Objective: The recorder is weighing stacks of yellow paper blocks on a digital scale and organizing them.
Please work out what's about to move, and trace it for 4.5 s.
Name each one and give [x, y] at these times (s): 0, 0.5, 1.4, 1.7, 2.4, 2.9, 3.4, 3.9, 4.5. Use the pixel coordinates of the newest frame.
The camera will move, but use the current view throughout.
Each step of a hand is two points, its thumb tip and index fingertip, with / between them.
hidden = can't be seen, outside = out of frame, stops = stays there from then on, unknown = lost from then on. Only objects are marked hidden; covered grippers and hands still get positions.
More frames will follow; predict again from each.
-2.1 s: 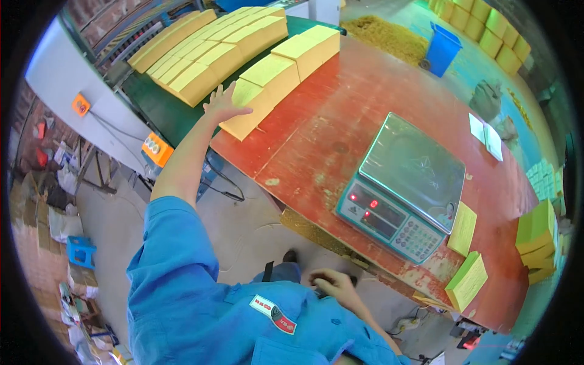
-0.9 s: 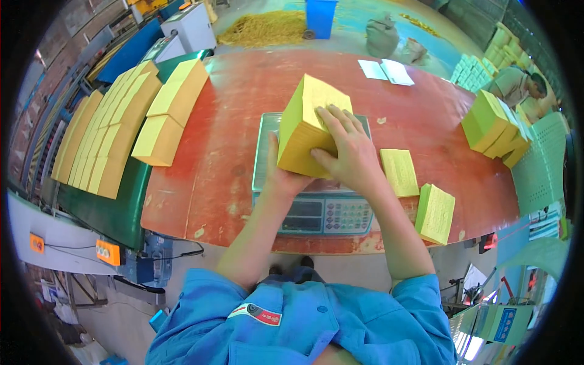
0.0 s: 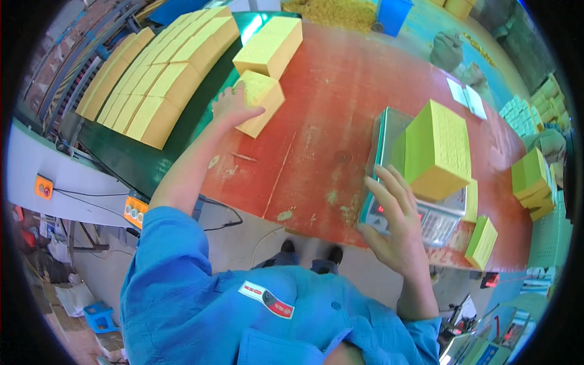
yellow paper block: [259, 102] [281, 194] [389, 163] [469, 116] [461, 126] [453, 119] [459, 132] stops
thin yellow paper sheaf: [471, 201] [471, 201] [471, 201] [471, 201] [471, 201] [471, 201] [476, 198] [451, 233] [443, 257]
left hand: [262, 114]/[238, 85] [235, 211]/[234, 201] [305, 140]/[324, 128] [469, 77]/[450, 84] [462, 90]/[436, 91] [418, 108]/[419, 108] [300, 139]/[316, 144] [338, 229]/[338, 235] [432, 268]/[431, 270]
right hand: [367, 226]/[375, 179] [299, 196]/[307, 174] [441, 187]/[412, 175] [484, 121]/[467, 121] [471, 130]/[456, 132] [471, 142]/[457, 123] [476, 194]/[484, 187] [436, 250]/[452, 240] [442, 276]/[443, 272]

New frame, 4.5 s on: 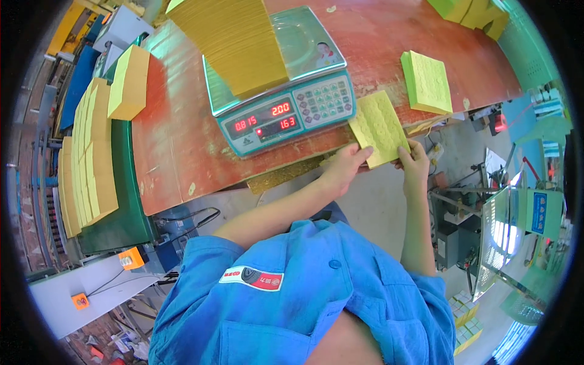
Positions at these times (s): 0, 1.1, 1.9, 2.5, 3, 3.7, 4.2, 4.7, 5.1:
yellow paper block: [126, 97] [126, 97] [126, 97] [126, 97] [126, 97] [135, 94] [171, 130] [158, 146] [163, 147]
thin yellow paper sheaf: [379, 128] [395, 110] outside outside outside hidden hidden hidden hidden
left hand: [371, 148]/[377, 149] [365, 117]/[364, 112] outside outside [143, 68]/[140, 72] [134, 87]/[119, 87] [159, 155]/[157, 118] [177, 170]/[165, 157] [175, 156]/[166, 156]
right hand: [399, 149]/[399, 143] [407, 127]/[407, 116] outside outside outside [219, 190]/[218, 184] [209, 188]/[206, 180] [218, 173]/[210, 167] [243, 182]/[237, 178]

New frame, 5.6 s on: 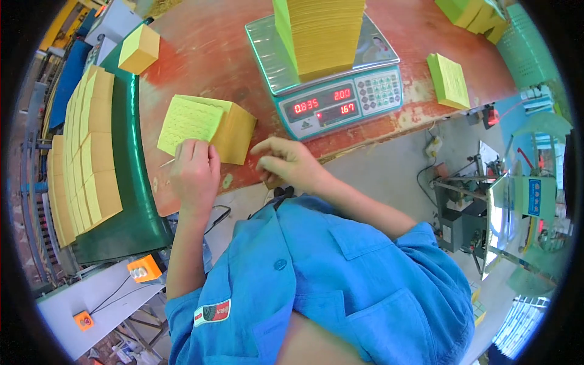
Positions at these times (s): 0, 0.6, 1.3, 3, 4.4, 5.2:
small bundle of yellow paper sheets: [190, 126] [194, 121] [202, 130] outside outside hidden
left hand: [210, 148]/[206, 150] [222, 137]/[215, 139] [214, 169]/[208, 163] outside outside [162, 62]/[172, 66]
right hand: [264, 161]/[255, 154] [274, 174]/[265, 167] [269, 141]/[259, 143] outside outside [408, 4]/outside

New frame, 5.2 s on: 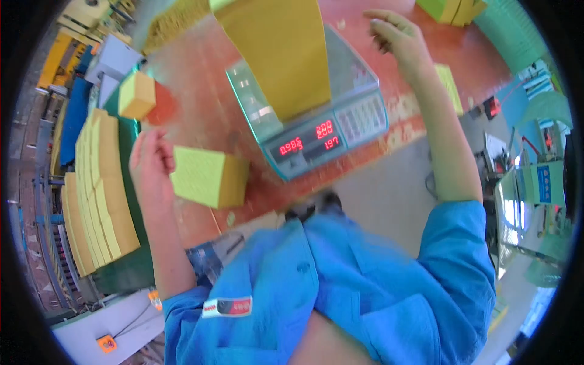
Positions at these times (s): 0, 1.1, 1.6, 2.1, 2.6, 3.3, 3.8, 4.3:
yellow paper block: [294, 87] [294, 87] [285, 97] [295, 117] [359, 120] [508, 72] [481, 67] [485, 60]
yellow paper block: [276, 38] [276, 38] [261, 35] [269, 55] [341, 51] [500, 49] [464, 45] [471, 40]
left hand: [153, 132]/[162, 133] [198, 177]/[182, 153] [207, 8]/[219, 18] [213, 25]/[229, 40] [265, 22]/[284, 27] [463, 26]/[458, 11] [432, 31]/[431, 37] [456, 34]/[446, 31]
right hand: [374, 24]/[364, 18] [377, 63]/[368, 60] [276, 32]/[261, 45] [331, 123]/[319, 124] [358, 115]/[332, 118] [516, 77]/[507, 69] [490, 66]/[486, 70] [489, 68]/[487, 59]

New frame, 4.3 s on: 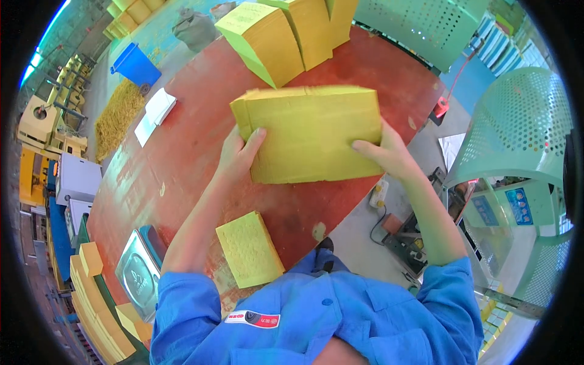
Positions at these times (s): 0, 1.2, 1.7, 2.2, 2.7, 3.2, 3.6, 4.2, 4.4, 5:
yellow paper block: [345, 132] [354, 123] [371, 104] [354, 110] [363, 108] [389, 74] [395, 39] stops
yellow paper block: [281, 137] [292, 135] [329, 99] [311, 88] [322, 81] [382, 40] [392, 12] [395, 13] stops
left hand: [263, 132]/[263, 120] [260, 133]/[266, 120] [273, 77]/[281, 82] [273, 79]/[276, 86] [286, 67]/[293, 71] [369, 23]/[366, 40] outside/[372, 7] outside/[369, 4] outside/[378, 4] outside
right hand: [353, 146]/[357, 116] [363, 156]/[373, 124] [385, 97]/[366, 94] [362, 88]/[348, 96] [379, 139]/[382, 129] [367, 102]/[376, 101] [380, 69]/[388, 62] [380, 69]/[388, 57] [379, 69]/[389, 56] [379, 69]/[392, 54]

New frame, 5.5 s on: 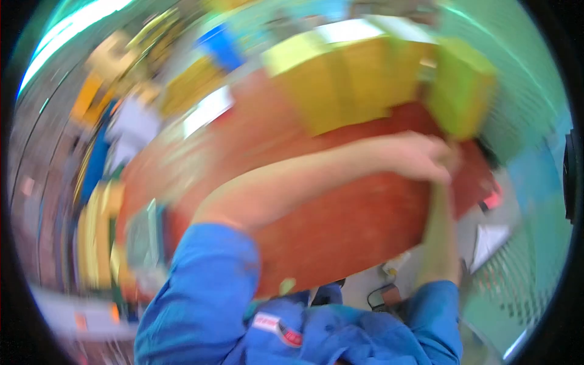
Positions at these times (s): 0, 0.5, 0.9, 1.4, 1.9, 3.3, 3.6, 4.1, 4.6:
yellow paper block: [122, 261] [122, 261] [122, 261] [133, 264] [135, 287] [135, 238] stops
yellow paper block: [116, 197] [116, 197] [116, 197] [116, 197] [116, 197] [116, 197] [118, 196] [131, 229] [135, 281]
left hand: [447, 177]/[446, 156] [143, 291]/[153, 291] [121, 295]/[127, 294] [128, 254]/[123, 250] [131, 291]/[124, 279] [104, 217]/[105, 215] [120, 188]/[116, 184] [128, 240]/[120, 223] [125, 294]/[127, 287]
right hand: [437, 147]/[444, 136] [368, 148]/[363, 135] [159, 305]/[154, 303] [160, 316]/[162, 315] [149, 309]/[151, 297] [126, 284]/[118, 273] [144, 279]/[140, 271] [137, 279]/[133, 272] [129, 277]/[134, 268]

